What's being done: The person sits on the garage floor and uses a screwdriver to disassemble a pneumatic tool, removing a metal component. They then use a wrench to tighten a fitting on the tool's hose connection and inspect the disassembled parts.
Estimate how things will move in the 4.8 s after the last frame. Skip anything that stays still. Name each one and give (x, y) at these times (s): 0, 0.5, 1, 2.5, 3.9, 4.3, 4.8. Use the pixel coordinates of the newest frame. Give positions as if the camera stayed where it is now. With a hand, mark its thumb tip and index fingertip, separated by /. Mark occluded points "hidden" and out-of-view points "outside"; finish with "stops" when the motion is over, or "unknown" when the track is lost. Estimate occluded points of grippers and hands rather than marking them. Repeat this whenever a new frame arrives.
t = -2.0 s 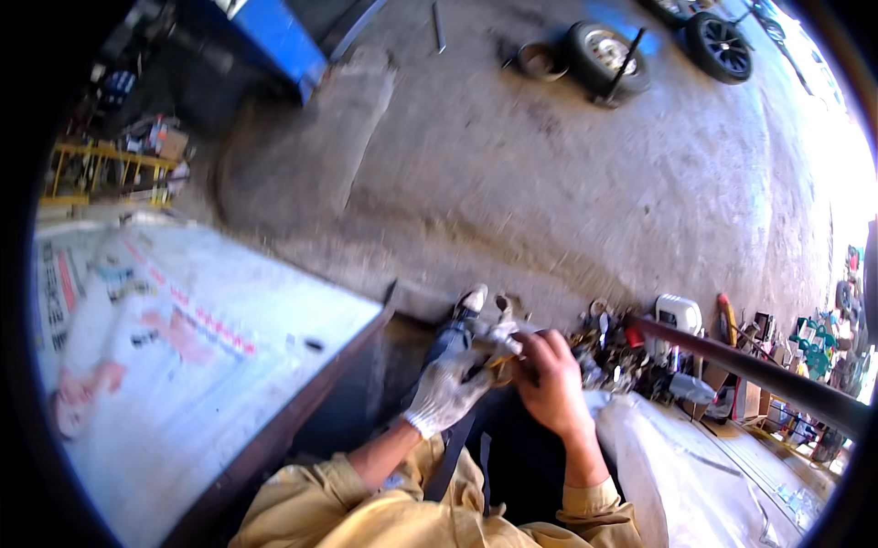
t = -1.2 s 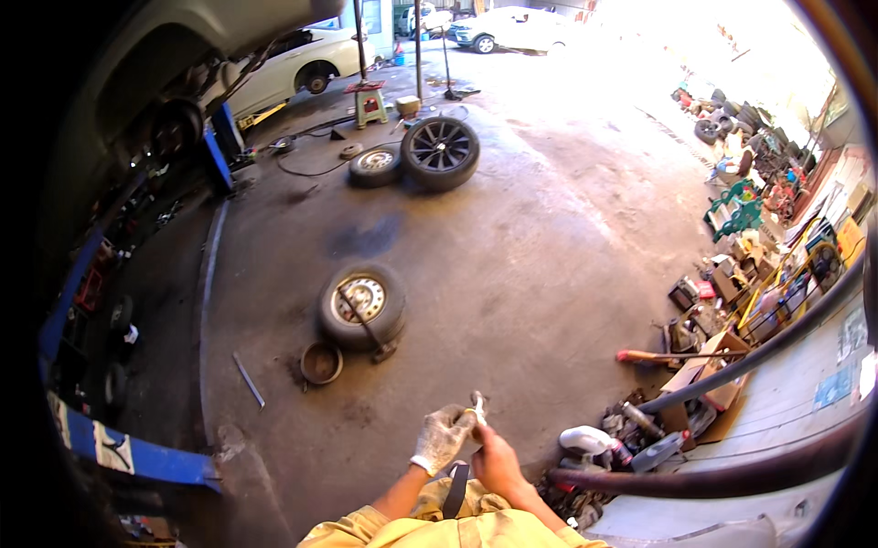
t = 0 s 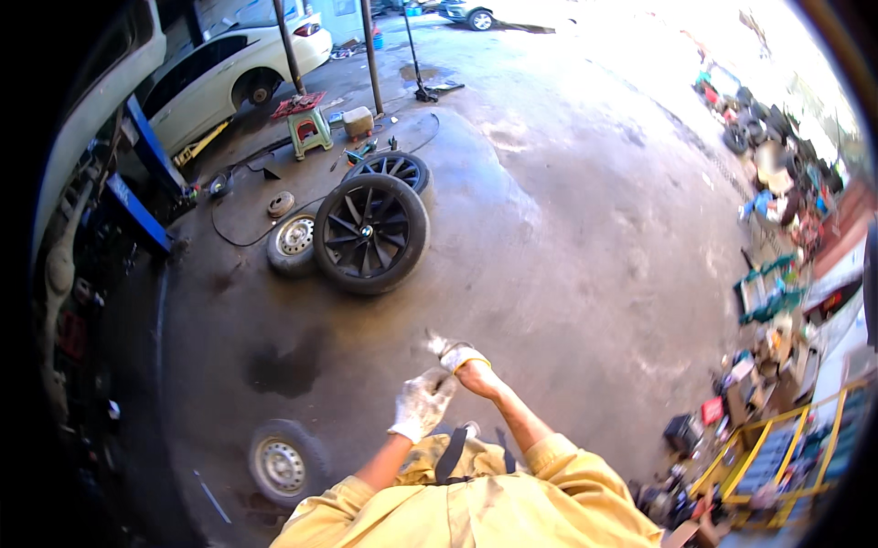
yellow and silver pneumatic impact wrench: hidden hidden hidden (364, 105) (366, 171) (379, 152) (383, 141)
left hand: (451, 383)/(445, 383) (505, 256)/(498, 258) (490, 174)/(484, 179) (376, 105)/(372, 112) (318, 139)/(320, 142) (322, 129)/(323, 130) (319, 127)/(318, 130)
right hand: (446, 374)/(438, 369) (500, 236)/(497, 234) (482, 187)/(475, 187) (358, 105)/(351, 112) (372, 172)/(376, 174) (389, 149)/(392, 151) (390, 147)/(393, 147)

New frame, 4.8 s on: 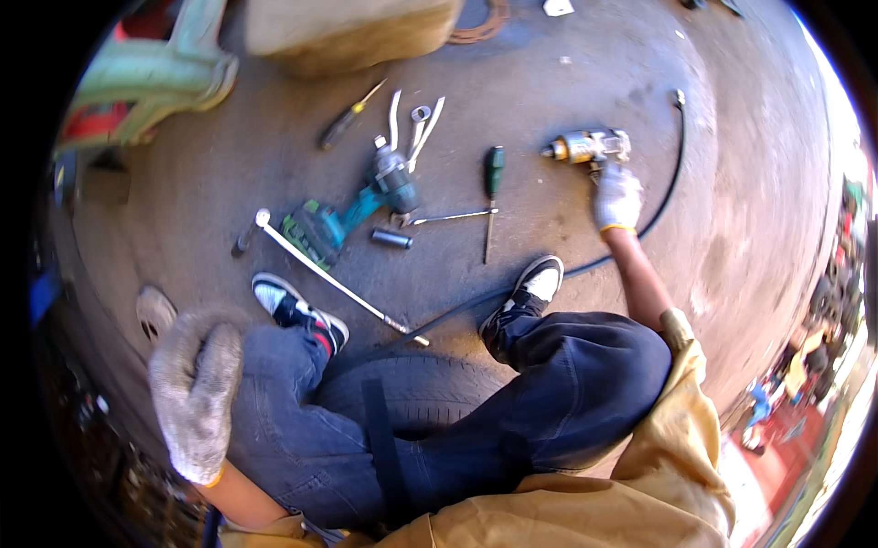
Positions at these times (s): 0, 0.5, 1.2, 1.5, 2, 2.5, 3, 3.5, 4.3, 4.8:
yellow and silver pneumatic impact wrench: (590, 147) (609, 159) stops
long green-handled screwdriver: (492, 192) (540, 127) (642, 253) (647, 220) (625, 194) (634, 205) (577, 318) (692, 306) outside outside
black air hose with metal coupler: (668, 195) (668, 195) (656, 212) (655, 183) (652, 170) (640, 158) (537, 251) (558, 245) outside (416, 498)
small metal hose fitting: hidden hidden (443, 249) (446, 233) (480, 240) stops
left hand: (222, 334)/(229, 327) (405, 292)/(400, 278) (456, 252)/(450, 242) (457, 239)/(444, 223) (463, 240)/(449, 220) (387, 301)/(379, 286) (496, 136)/(518, 157) (409, 65)/(417, 80) outside (219, 455)/(259, 433)
right hand: (596, 178)/(604, 179) (522, 136)/(540, 136) (636, 256)/(635, 263) (634, 220)/(637, 229) (615, 201)/(621, 199) (625, 212)/(630, 214) (569, 313)/(585, 305) (674, 285)/(685, 274) unknown

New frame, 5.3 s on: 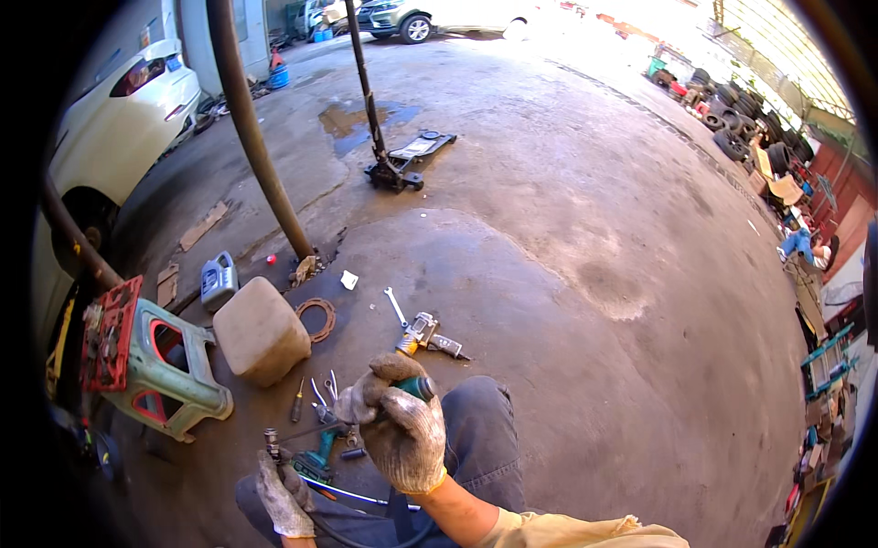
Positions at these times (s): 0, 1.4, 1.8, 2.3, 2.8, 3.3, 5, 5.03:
long green-handled screwdriver: (416, 389) (317, 499) (349, 502) (338, 476) (326, 482) (292, 487) (360, 381) (362, 378)
black air hose with metal coupler: (336, 536) outside outside outside outside outside (336, 534) (333, 530)
left hand: (256, 455)/(279, 455) (294, 435)/(323, 447) (300, 442)/(332, 456) (282, 436)/(294, 416) (277, 437)/(300, 433) (288, 457)/(301, 452) (244, 455)/(266, 455) (245, 457)/(268, 459)
right hand: (391, 402)/(375, 362) (435, 521)/(419, 513) outside (432, 474)/(417, 444) (405, 486)/(395, 464) (378, 486)/(348, 467) (391, 370)/(394, 367) (391, 372)/(393, 368)

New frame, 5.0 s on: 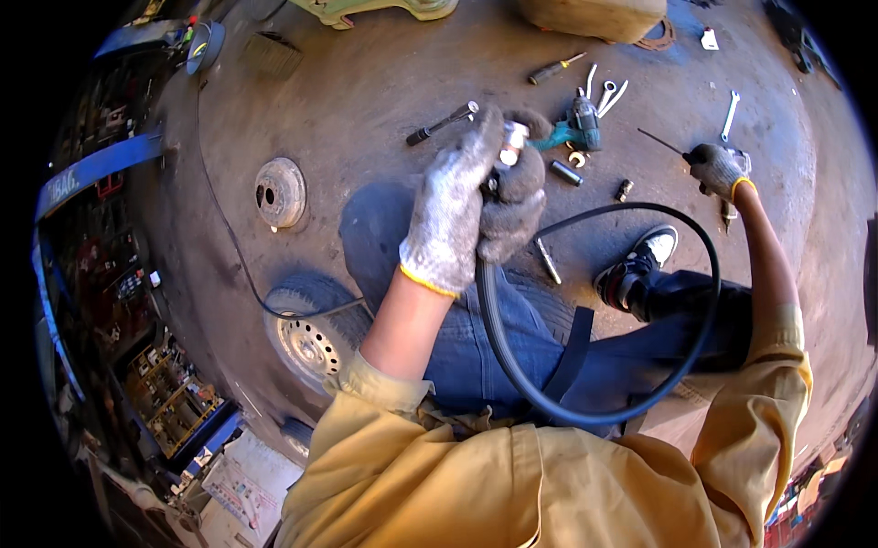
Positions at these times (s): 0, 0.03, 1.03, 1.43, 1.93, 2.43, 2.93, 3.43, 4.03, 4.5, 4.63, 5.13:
long green-handled screwdriver: (679, 152) (679, 149) (636, 138) stops
black air hose with metal coupler: (569, 416) (575, 413) (545, 258) (580, 343) (615, 353) (613, 391) (624, 355) (628, 342) (624, 376) (609, 375) (593, 385) (602, 350)
black and yellow screwdriver: (554, 68) (554, 68) (529, 69) (551, 163) hidden hidden hidden hidden (595, 86) (678, 219) (648, 152) (639, 138)
left hand: (485, 113)/(536, 145) (486, 118)/(531, 154) (468, 149)/(504, 161) (516, 201)/(534, 240) (482, 213)/(503, 261) (486, 212)/(505, 261) (498, 209)/(520, 257) (518, 203)/(525, 257) (523, 88)/(561, 118) (616, 39)/(643, 90) (598, 31)/(628, 81) (587, 33)/(608, 71)
right hand: (692, 167)/(691, 163) (685, 163)/(685, 160) (536, 94)/(528, 75) (565, 172)/(553, 163) (473, 213)/(480, 214) (443, 224)/(442, 233) (462, 216)/(463, 217) (457, 224)/(461, 225) (610, 119)/(593, 112) (680, 269)/(684, 198) (690, 242)/(684, 174) (675, 221)/(669, 153)

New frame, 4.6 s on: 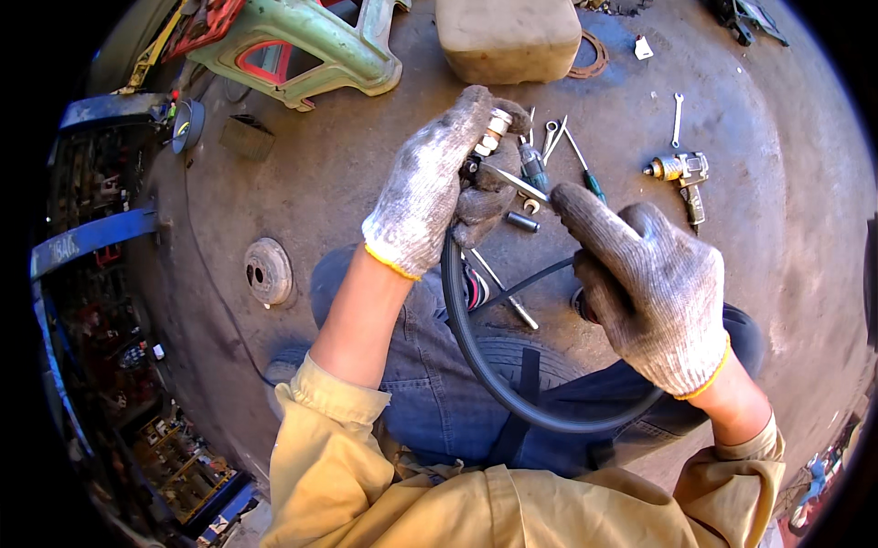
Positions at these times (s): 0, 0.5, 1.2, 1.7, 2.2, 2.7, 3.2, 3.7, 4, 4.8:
black air hose with metal coupler: (528, 414) (530, 381) (534, 368) (524, 367) (524, 374) (516, 358) (517, 351) (516, 351) (511, 388) (505, 323)
black and yellow screwdriver: (535, 193) (532, 183) (516, 178) (510, 185) (513, 196) (557, 224) (561, 226) (557, 231) (566, 232) (542, 229)
left hand: (475, 91)/(517, 128) (473, 94)/(507, 121) (457, 90)/(502, 119) (458, 93)/(495, 118) (466, 89)/(507, 119) (457, 82)/(513, 112) (471, 87)/(513, 116) (475, 99)/(513, 122) (482, 120)/(502, 124) (468, 164)/(476, 135)
right hand: (608, 263)/(579, 201) (594, 246)/(569, 184) (580, 246)/(548, 184) (587, 247)/(540, 185) (586, 245)/(546, 192) (585, 259)/(558, 193) (584, 260)/(558, 201) (578, 258)/(554, 212) (591, 253)/(558, 211) (567, 250)/(545, 212)

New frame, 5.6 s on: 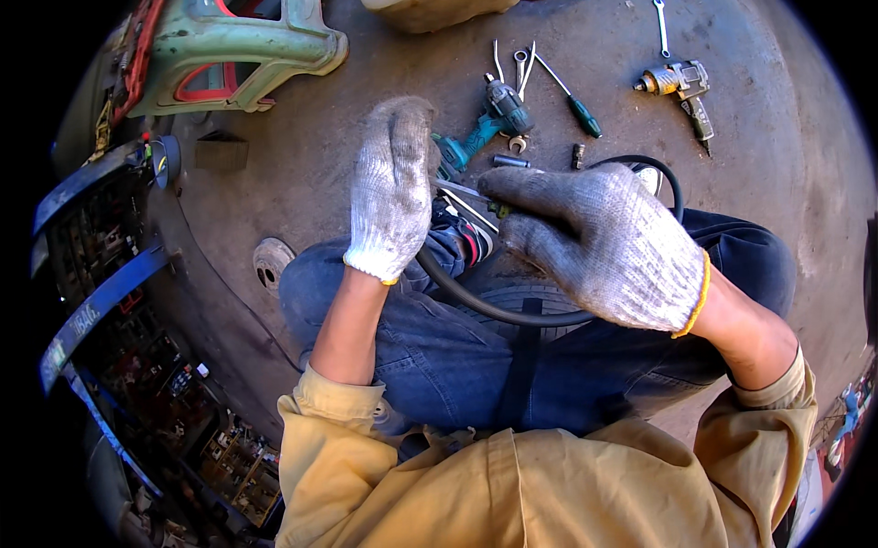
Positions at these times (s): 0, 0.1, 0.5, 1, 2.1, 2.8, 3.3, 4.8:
black air hose with metal coupler: (491, 311) (488, 312) (483, 309) (482, 316) (504, 313) (476, 290) (446, 266) (531, 309)
black and yellow screwdriver: (494, 204) (463, 186) (503, 182) (497, 177) (475, 150) (503, 142) (460, 133) (480, 129)
left hand: (428, 150)/(424, 111) (425, 140)/(424, 117) (387, 100)/(435, 102) (377, 109)/(427, 108) (352, 99)/(395, 94) (339, 96)/(367, 91) (308, 96)/(332, 89) (361, 92)/(404, 88)
right hand: (525, 226)/(500, 180) (529, 225)/(501, 181) (540, 228)/(523, 152) (576, 238)/(526, 160) (571, 150)/(560, 122) (513, 179)/(517, 116) (483, 155)/(484, 91) (558, 136)/(550, 114)

